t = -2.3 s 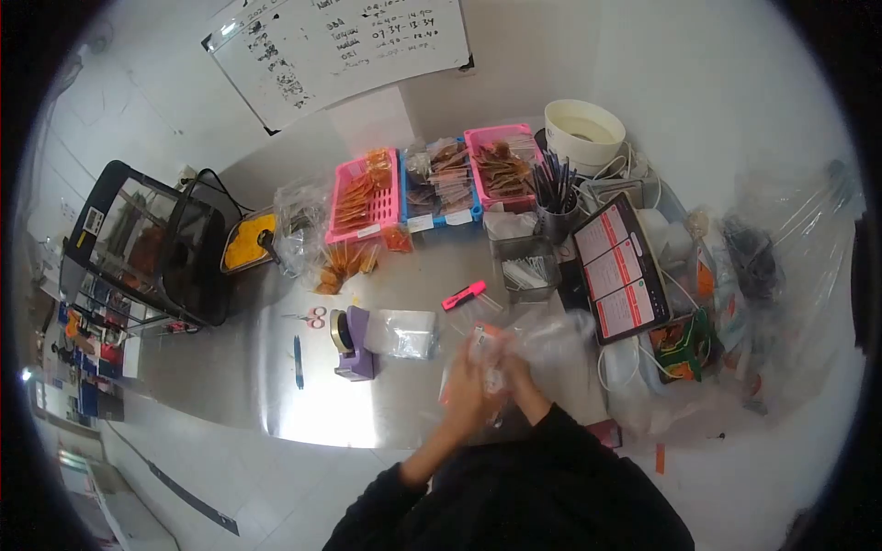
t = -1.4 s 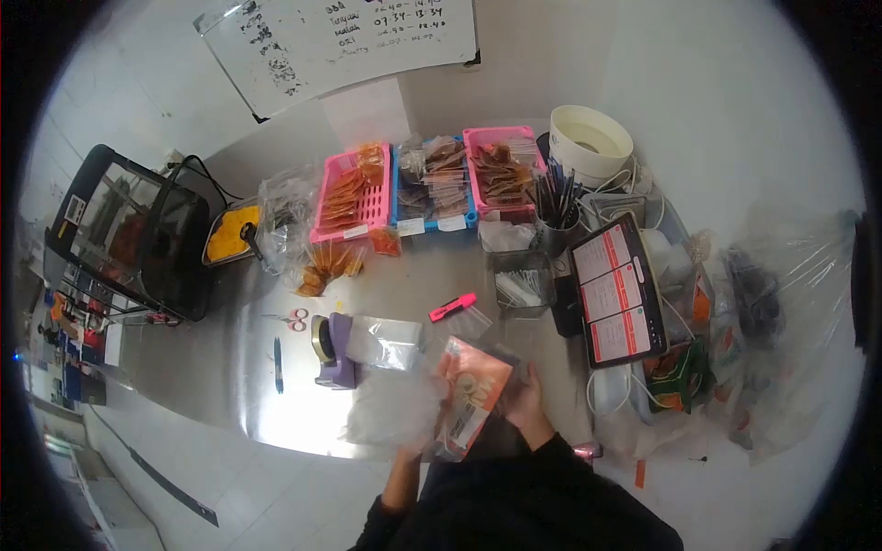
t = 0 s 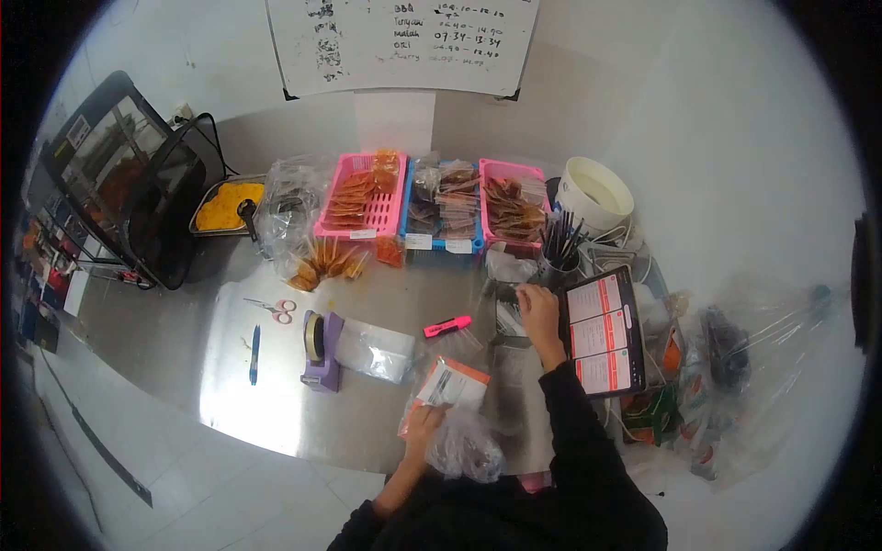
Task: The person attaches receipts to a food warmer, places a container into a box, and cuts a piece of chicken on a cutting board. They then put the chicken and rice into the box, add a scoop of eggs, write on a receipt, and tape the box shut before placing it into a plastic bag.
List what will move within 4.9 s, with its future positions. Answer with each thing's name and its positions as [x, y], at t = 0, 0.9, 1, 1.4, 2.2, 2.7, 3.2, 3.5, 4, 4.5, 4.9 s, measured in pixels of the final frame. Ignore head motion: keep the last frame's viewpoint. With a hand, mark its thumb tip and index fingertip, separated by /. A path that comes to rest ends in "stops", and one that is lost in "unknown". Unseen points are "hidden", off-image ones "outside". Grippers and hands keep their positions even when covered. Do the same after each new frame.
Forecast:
orange and white food box: [446, 395] [449, 415] [448, 414] [446, 410] [444, 409] [443, 411] [444, 412] [444, 412] [444, 412] [442, 410] [459, 423]
clear plastic bag: [459, 434] [465, 375] [466, 373] [465, 371] [456, 368] [457, 367] [458, 371] [458, 371] [458, 371] [461, 374] [490, 413]
left hand: [445, 427]/[449, 413] [446, 406]/[442, 393] [443, 408]/[442, 396] [434, 408]/[436, 397] [435, 418]/[432, 397] [316, 373]/[304, 363] [314, 392]/[317, 394] [302, 373]/[300, 376] [309, 405]/[293, 398] [303, 408]/[282, 401] [349, 442]/[322, 405]
right hand: [518, 297]/[518, 295] [458, 424]/[454, 410] [458, 425]/[455, 410] [454, 427]/[454, 412] [449, 423]/[449, 416] [458, 430]/[459, 420] [503, 439]/[499, 432] [497, 446]/[492, 441] [493, 446]/[487, 442] [449, 393]/[474, 375] [498, 456]/[501, 439]

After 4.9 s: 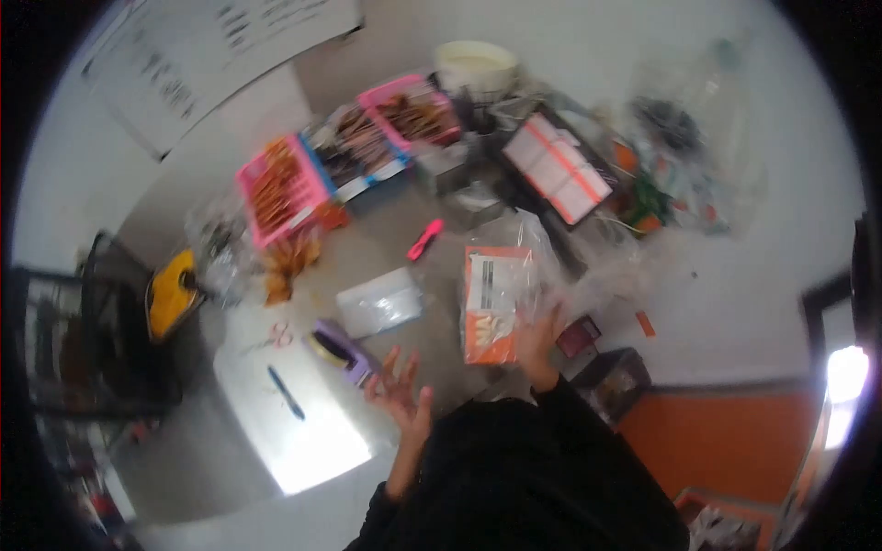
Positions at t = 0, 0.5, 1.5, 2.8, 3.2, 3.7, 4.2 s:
orange and white food box: [498, 304] [610, 497] outside outside stops
clear plastic bag: [517, 275] [586, 526] outside outside stops
left hand: [425, 385]/[377, 371] [576, 508]/[610, 467] outside outside outside outside outside
right hand: [552, 302]/[543, 288] outside/[630, 529] outside outside outside outside outside

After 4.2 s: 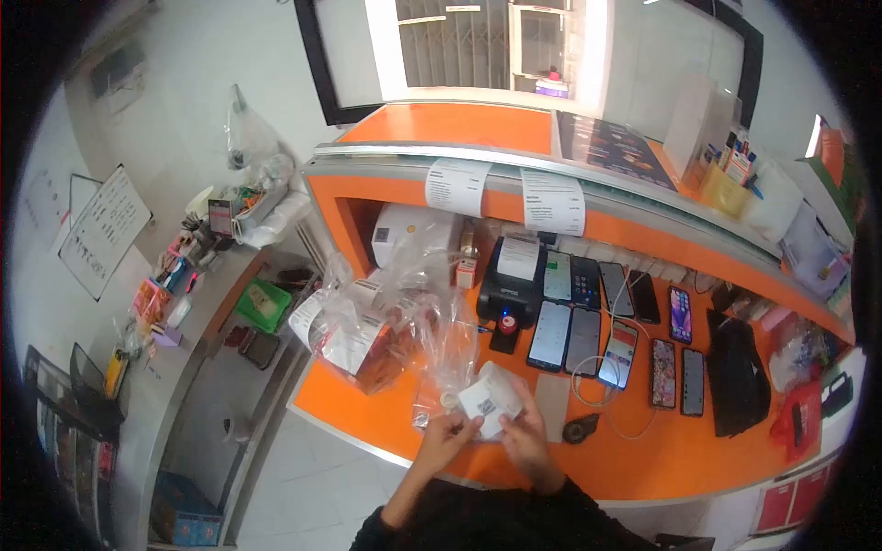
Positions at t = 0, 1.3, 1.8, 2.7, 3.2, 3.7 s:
long white printed receipt: [517, 258] [517, 258] [517, 258] [500, 246] [552, 324] [619, 355]
left hand: [477, 423]/[476, 438] [383, 408]/[380, 405] [378, 415]/[378, 410] [478, 326]/[482, 318] [475, 351]/[483, 330] [540, 335]/[558, 310]
right hand: [505, 416]/[514, 383] [453, 380]/[452, 362] [569, 248]/[599, 221] [503, 276]/[510, 262] [578, 357]/[576, 350] [614, 359]/[610, 326]

